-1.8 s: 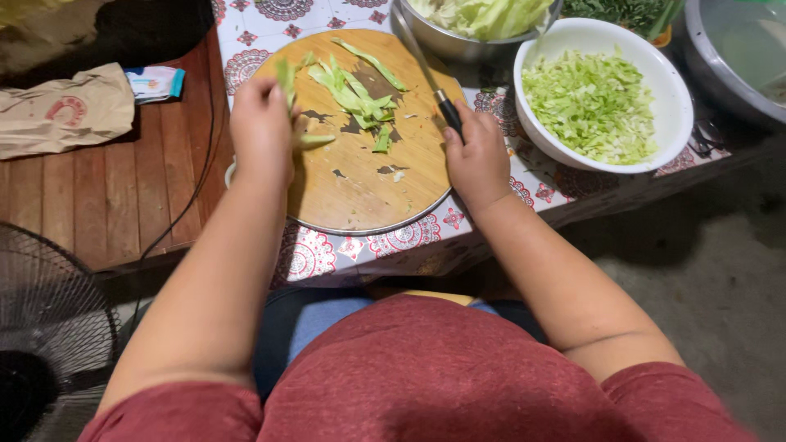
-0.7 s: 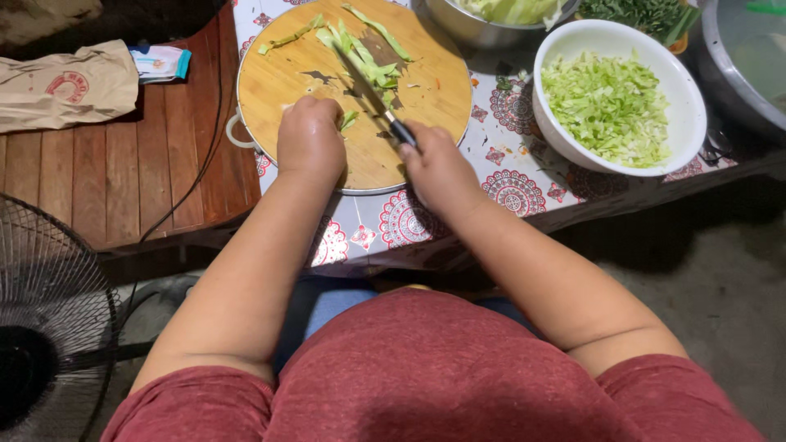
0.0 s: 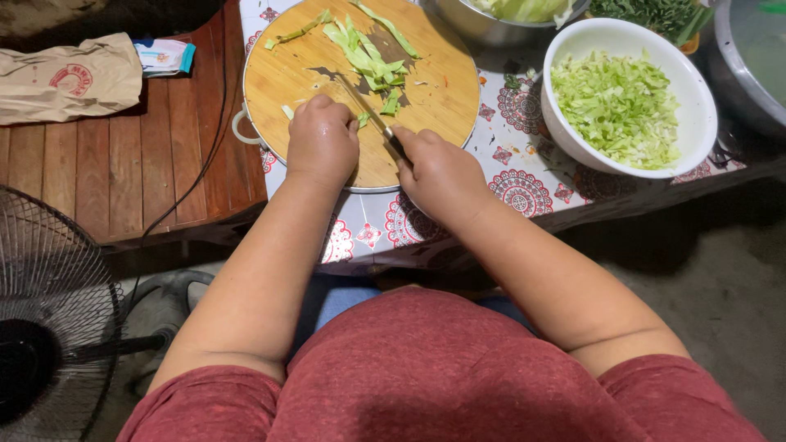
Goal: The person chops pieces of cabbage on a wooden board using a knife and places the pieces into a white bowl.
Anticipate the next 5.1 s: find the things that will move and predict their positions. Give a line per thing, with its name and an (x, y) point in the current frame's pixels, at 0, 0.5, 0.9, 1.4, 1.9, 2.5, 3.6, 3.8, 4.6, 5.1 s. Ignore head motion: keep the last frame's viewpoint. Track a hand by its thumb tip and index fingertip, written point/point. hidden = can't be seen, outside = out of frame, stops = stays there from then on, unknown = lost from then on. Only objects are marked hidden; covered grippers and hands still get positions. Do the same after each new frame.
black-handled kitchen knife: (378, 122) (364, 119) (382, 135) (370, 126) (382, 134) (361, 118) (379, 133) (370, 131) (371, 133) (362, 121)
right hand: (400, 163)/(396, 130) (387, 158)/(375, 127) (409, 182)/(397, 150) (395, 166)/(383, 135) (406, 183)/(396, 148) (381, 151)/(367, 123) (403, 179)/(392, 146) (396, 179)/(385, 147) (395, 176)/(384, 144) (382, 157)/(370, 125)

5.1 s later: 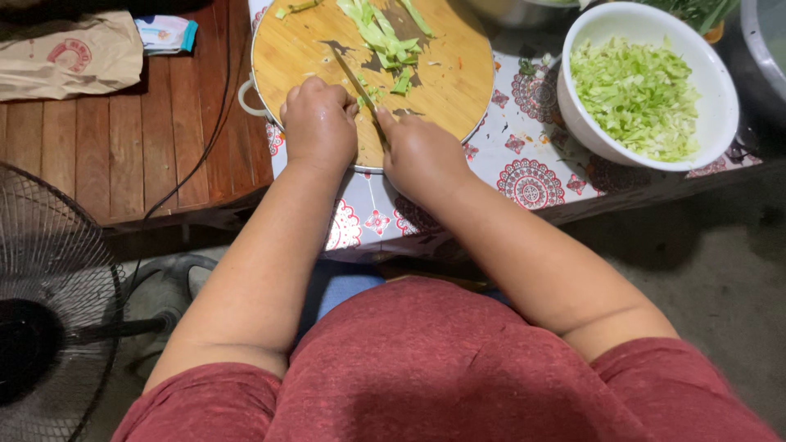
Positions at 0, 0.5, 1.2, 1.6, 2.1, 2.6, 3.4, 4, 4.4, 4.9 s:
black-handled kitchen knife: (371, 107) (385, 114) (385, 114) (385, 114) (395, 106) (381, 110) (390, 112) (370, 103) (383, 115) (371, 109)
right hand: (391, 145)/(379, 111) (416, 146)/(407, 106) (562, 177)/(563, 142) (509, 162)/(504, 130) (411, 132)/(407, 107) (403, 144)/(396, 119) (414, 148)/(405, 120) (394, 143)/(381, 108) (408, 151)/(397, 123) (397, 142)/(384, 112)

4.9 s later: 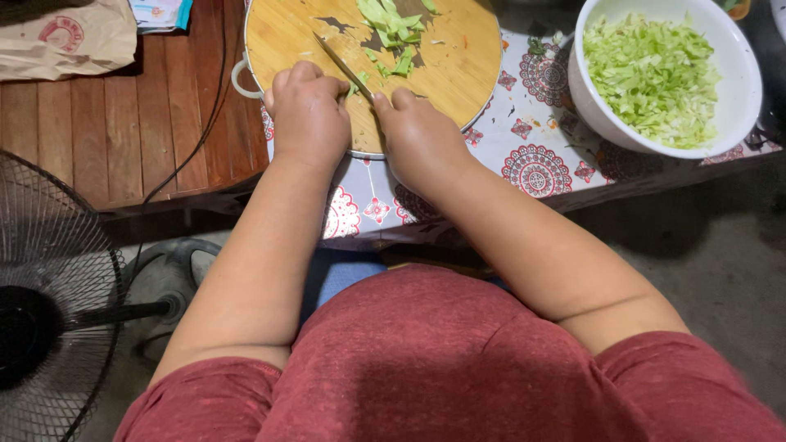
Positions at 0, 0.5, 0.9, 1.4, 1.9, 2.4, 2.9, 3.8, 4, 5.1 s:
black-handled kitchen knife: (365, 92) (366, 104) (360, 96) (379, 95) (367, 89) (379, 101) (374, 102) (374, 101) (378, 103) (361, 100)
right hand: (392, 127)/(378, 95) (397, 150)/(382, 117) (389, 134)/(372, 101) (408, 146)/(396, 109) (395, 128)/(381, 96) (409, 150)/(396, 117) (403, 150)/(389, 114) (402, 153)/(387, 115) (405, 156)/(393, 121) (389, 142)/(376, 112)

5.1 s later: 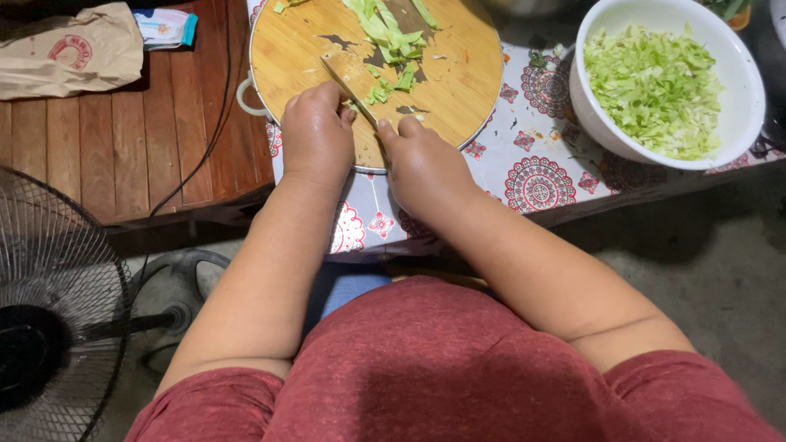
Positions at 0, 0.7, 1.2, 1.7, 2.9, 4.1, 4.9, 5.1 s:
black-handled kitchen knife: (366, 113) (397, 119) (383, 112) (372, 105) (385, 115) (373, 118) (372, 120) (364, 108)
small bunch of cabbage strips: (350, 107) (374, 107) (364, 111) (366, 109) (359, 102) stops
left hand: (348, 112)/(342, 105) (363, 115)/(358, 111) (352, 118)/(356, 119) (355, 117)/(363, 111) (350, 106)/(350, 107) (353, 111)/(348, 114) stops
right hand: (394, 154)/(381, 124) (424, 163)/(415, 137) (412, 164)/(402, 132) (397, 147)/(384, 112) (407, 154)/(398, 127) (393, 160)/(381, 129) (392, 154)/(382, 133) (389, 142)/(378, 121)

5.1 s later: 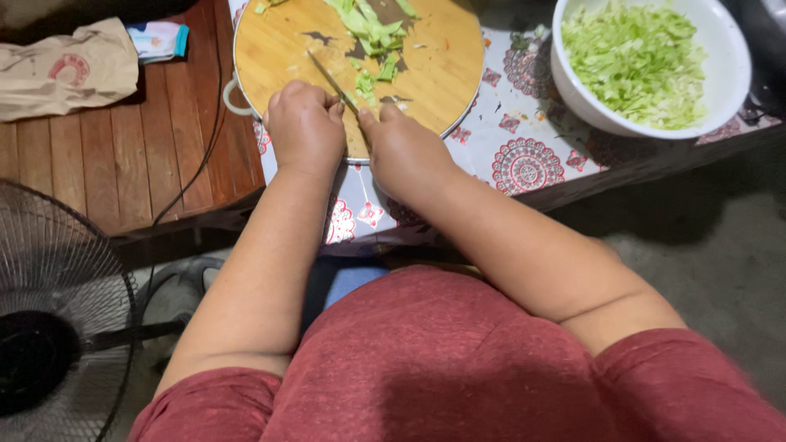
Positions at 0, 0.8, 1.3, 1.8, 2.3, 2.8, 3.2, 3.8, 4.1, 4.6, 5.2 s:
black-handled kitchen knife: (349, 103) (389, 118) (405, 96) (382, 104) (385, 106) (410, 99) (418, 93) (452, 75) (461, 79) (467, 76) (459, 84)
small bunch of cabbage strips: (345, 98) hidden hidden hidden (371, 117) stops
left hand: (339, 107)/(332, 109) (393, 126)/(380, 104) (411, 132)/(385, 82) (393, 147)/(369, 102) (392, 144)/(370, 105) (368, 125)/(350, 98) (362, 109)/(355, 88) (362, 41)/(390, 34) (379, 46)/(379, 36) (385, 47)/(395, 36) (363, 44)/(369, 44)
right hand: (375, 136)/(363, 116) (418, 154)/(398, 130) (429, 140)/(427, 121) (418, 154)/(411, 125) (418, 154)/(411, 127) (432, 144)/(430, 114) (437, 140)/(437, 107) (461, 137)/(472, 100) (469, 133)/(479, 101) (473, 134)/(484, 102) (469, 141)/(479, 107)

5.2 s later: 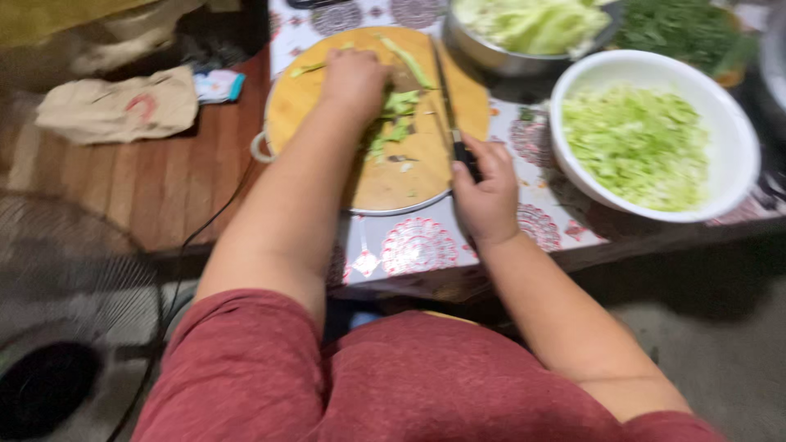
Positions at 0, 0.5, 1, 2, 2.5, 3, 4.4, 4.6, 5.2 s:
black-handled kitchen knife: (450, 117) (450, 119) (452, 120) (455, 119) (468, 115) (466, 137) (380, 164) (367, 150) (374, 164)
long curved cabbage strip: (408, 60) (408, 60) (408, 60) (408, 60) (426, 63) (413, 32) (354, 156) stops
left hand: (379, 85)/(386, 85) (373, 89)/(394, 88) (378, 94)/(402, 91) (367, 89)/(396, 85) (396, 68)/(410, 64) (398, 39)/(409, 35) (358, 160)/(359, 162) stops
right hand: (459, 167)/(467, 137) (455, 168)/(464, 140) (458, 171)/(466, 142) (457, 167)/(465, 139) (471, 163)/(477, 138) (475, 189)/(481, 161) (400, 200)/(392, 179) (386, 178)/(378, 162) (394, 195)/(385, 176)

